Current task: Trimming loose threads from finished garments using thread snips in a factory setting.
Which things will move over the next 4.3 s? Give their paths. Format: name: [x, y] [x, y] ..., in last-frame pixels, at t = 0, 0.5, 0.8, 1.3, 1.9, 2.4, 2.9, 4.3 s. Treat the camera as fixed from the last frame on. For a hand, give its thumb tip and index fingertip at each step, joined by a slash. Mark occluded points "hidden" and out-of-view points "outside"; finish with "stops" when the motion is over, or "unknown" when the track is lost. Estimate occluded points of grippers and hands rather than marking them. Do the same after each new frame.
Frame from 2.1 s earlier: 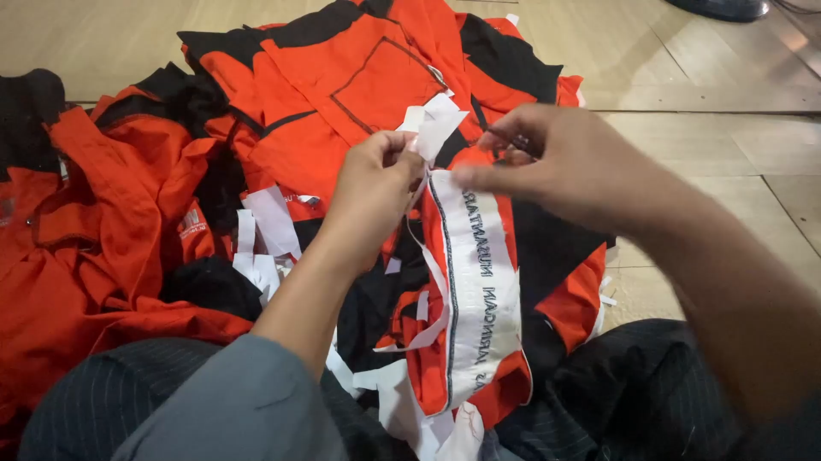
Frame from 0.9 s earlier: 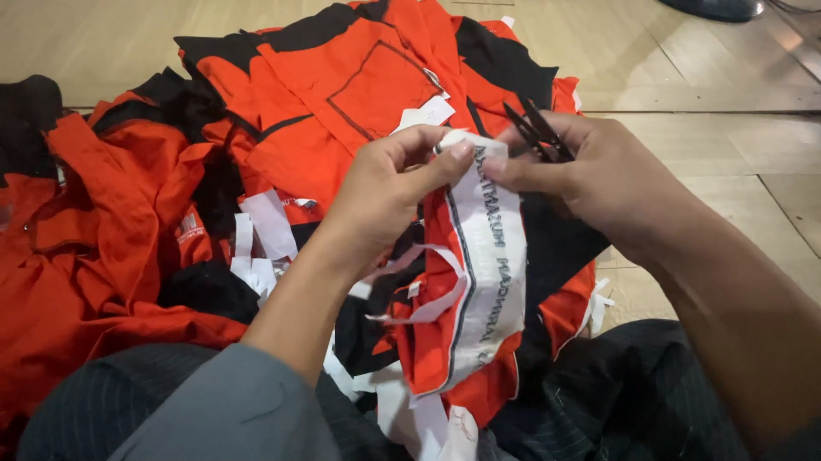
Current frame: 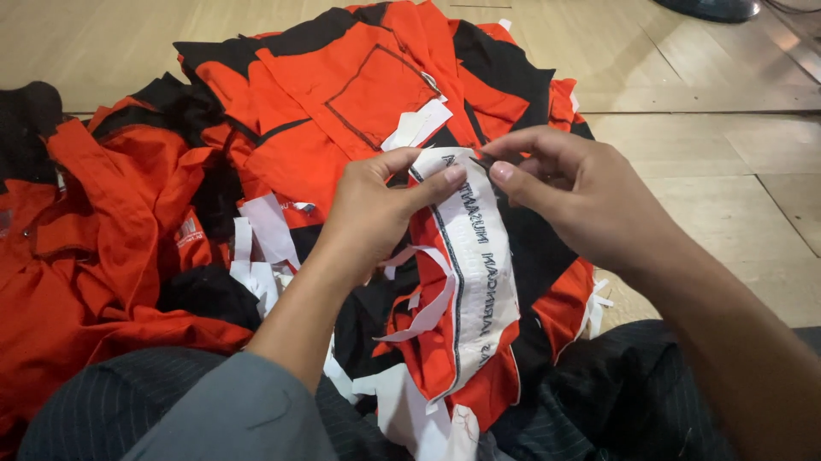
orange and black shirt with white embroidery backing: [480, 275] [483, 276] [479, 276] [464, 287] [472, 277] [491, 279] [490, 286] [477, 286]
black thread snips: [520, 166] [517, 172] [522, 180] [509, 186] [516, 182] [525, 168] [519, 184] hidden
long narrow white backing strip: [446, 288] [448, 296] [442, 297] [406, 312] [419, 303] [453, 308] [439, 309] [434, 322]
left hand: [463, 168]/[447, 165] [470, 171]/[460, 169] [465, 176]/[460, 167] [433, 173]/[439, 170] [448, 173]/[446, 171] [465, 186]/[463, 202] [486, 234]/[488, 208] [449, 206]/[448, 222]
right hand: [497, 174]/[484, 158] [486, 169]/[481, 172] [481, 179]/[478, 161] [439, 213]/[468, 191] [461, 198]/[475, 191] [486, 172]/[489, 174] [471, 195]/[510, 214] [512, 193]/[488, 200]

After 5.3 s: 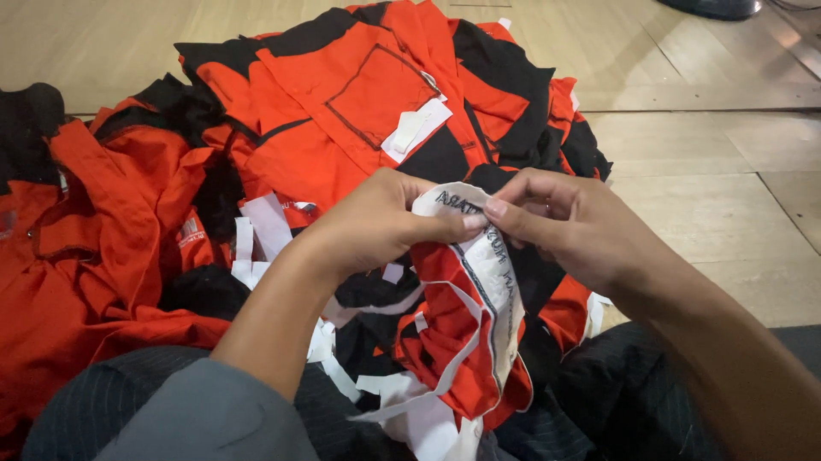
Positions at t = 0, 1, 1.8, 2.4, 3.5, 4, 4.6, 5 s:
orange and black shirt with white embroidery backing: [488, 292] [494, 294] [495, 291] [486, 289] [447, 279] [459, 280] [449, 283] [445, 292]
black thread snips: hidden hidden hidden [506, 192] [486, 137] [486, 141] [491, 146] [461, 194]
long narrow white backing strip: [464, 346] [462, 355] [473, 358] [447, 347] hidden hidden hidden hidden
left hand: [483, 224]/[473, 241] [483, 209]/[438, 237] [486, 222]/[480, 237] [467, 191]/[445, 179] [430, 178]/[400, 203] [452, 169]/[412, 148] [436, 205]/[453, 133] [414, 216]/[411, 203]
right hand: [487, 207]/[489, 225] [489, 200]/[500, 221] [483, 199]/[494, 225] [462, 217]/[454, 196] [456, 164]/[451, 165] [447, 170]/[452, 180] [467, 163]/[472, 179] [433, 240]/[432, 222]

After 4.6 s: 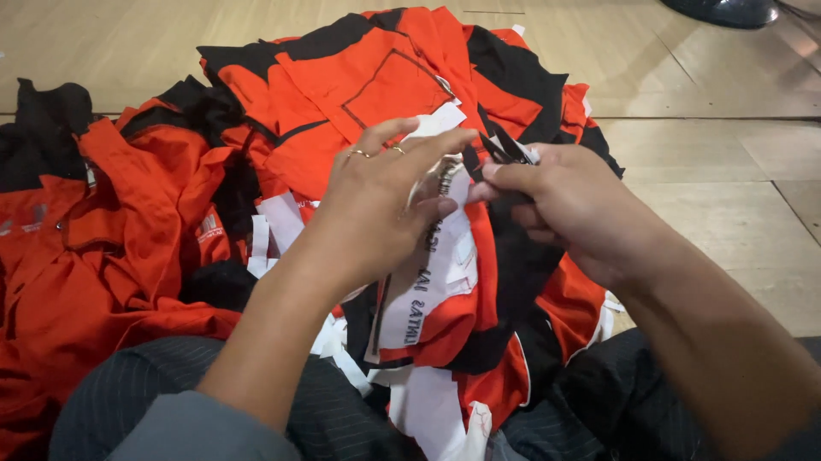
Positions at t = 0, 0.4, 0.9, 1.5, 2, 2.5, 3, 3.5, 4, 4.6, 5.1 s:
orange and black shirt with white embroidery backing: [464, 282] [460, 290] [498, 283] [494, 266] [497, 259] [510, 244] [520, 266] [542, 208] [518, 257] [511, 255] [506, 256]
black thread snips: [508, 150] [477, 196] [517, 163] [543, 141] [540, 180] [611, 97] [582, 121] hidden hidden hidden [563, 159]
wide white backing strip: hidden hidden [424, 315] [447, 311] [465, 280] [522, 251] [574, 254] [556, 218] [539, 181] [532, 183] [554, 291]
left hand: [452, 206]/[471, 137] [430, 217]/[427, 203] [469, 199]/[453, 199] [468, 188]/[426, 191] [454, 182]/[428, 154] [432, 189]/[421, 213] [536, 207]/[518, 244] [543, 93]/[537, 68] [457, 141]/[481, 174] [465, 141]/[467, 153] [466, 150]/[454, 182]
right hand: [483, 165]/[488, 181] [449, 239]/[448, 223] [487, 219]/[488, 191] [507, 194]/[500, 161] [499, 219]/[527, 220] [573, 128]/[567, 123] [539, 146]/[541, 128] outside/[572, 1] [476, 198]/[513, 182] [526, 200]/[526, 198] [515, 157]/[515, 170]

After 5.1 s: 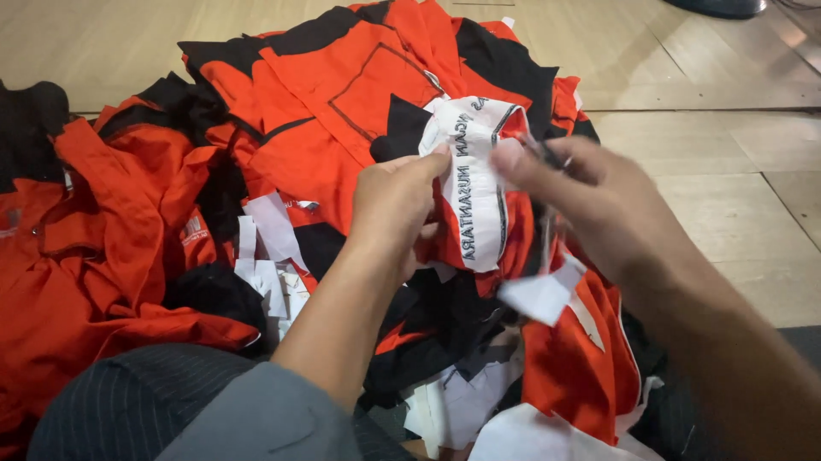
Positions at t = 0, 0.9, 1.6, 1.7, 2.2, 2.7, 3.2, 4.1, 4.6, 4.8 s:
orange and black shirt with white embroidery backing: [494, 256] [507, 256] [524, 225] [524, 225] [530, 217] [534, 219] [535, 212] [540, 221] stops
black thread snips: [549, 156] [596, 147] [512, 277] [511, 277] [515, 272] [513, 264] [531, 251] [519, 266] [515, 268] [517, 261]
long narrow white backing strip: hidden [416, 321] [399, 377] stops
left hand: [451, 148]/[439, 181] [460, 155]/[470, 152] [484, 199]/[495, 164] [482, 199]/[497, 165] [479, 196]/[490, 193] [500, 182]/[489, 187] [510, 177]/[512, 207] [548, 163]/[505, 210] [520, 191]/[496, 215] [505, 174]/[505, 184]
right hand: [499, 155]/[502, 167] [644, 84]/[562, 118] [516, 214]/[480, 257] [515, 213]/[481, 258] [530, 209]/[494, 247] [525, 207]/[480, 246] [550, 209]/[512, 239] [538, 223]/[502, 254] [531, 232]/[496, 259] [538, 224]/[494, 250]

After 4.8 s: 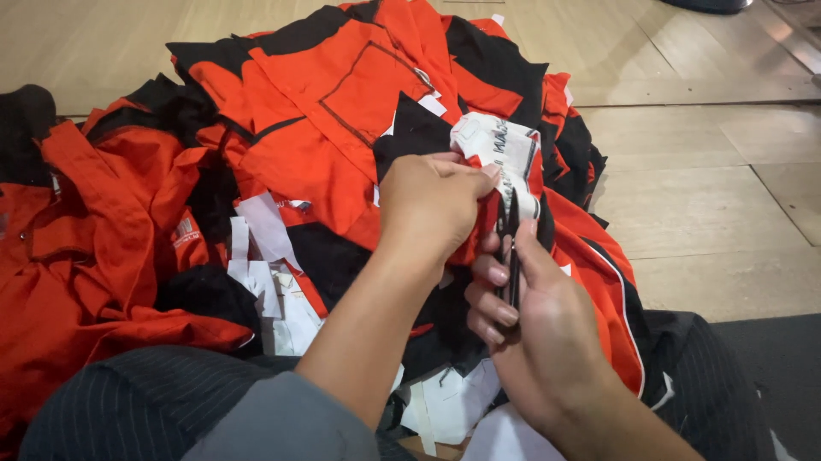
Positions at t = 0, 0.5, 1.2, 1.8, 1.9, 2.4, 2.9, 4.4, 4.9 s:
left hand: [494, 169]/[494, 180] [498, 159]/[493, 181] [505, 157]/[498, 179] [508, 161]/[501, 192] [509, 163]/[504, 199] [505, 164]/[506, 199] [483, 153]/[476, 205] [489, 170]/[481, 199] [484, 177]/[474, 208]
right hand: [528, 218]/[485, 246] [519, 218]/[483, 250] [522, 218]/[481, 249] [528, 214]/[495, 236] [526, 211]/[496, 228] [531, 201]/[499, 233] [518, 211]/[489, 245] [517, 202]/[494, 236] [512, 204]/[496, 238]

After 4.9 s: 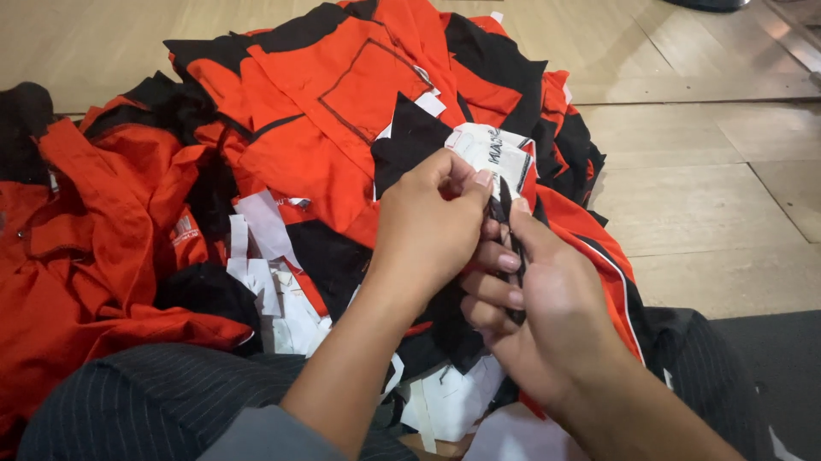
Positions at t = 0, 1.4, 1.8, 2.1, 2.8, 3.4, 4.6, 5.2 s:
black thread snips: [508, 243] [511, 217] [511, 244] [506, 246] [496, 248] [481, 256] [494, 255] [498, 253]
left hand: [483, 173]/[474, 204] [478, 197]/[478, 221] [477, 175]/[472, 199] [476, 180]/[470, 192] [485, 171]/[483, 192] [474, 164]/[477, 196] [490, 193]/[503, 208] [478, 202]/[487, 213]
right hand: [512, 200]/[495, 234] [501, 214]/[509, 225] [510, 209]/[491, 233] [503, 208]/[487, 236] [501, 206]/[480, 236] [493, 213]/[464, 243] [507, 210]/[493, 229] [495, 204]/[487, 224]

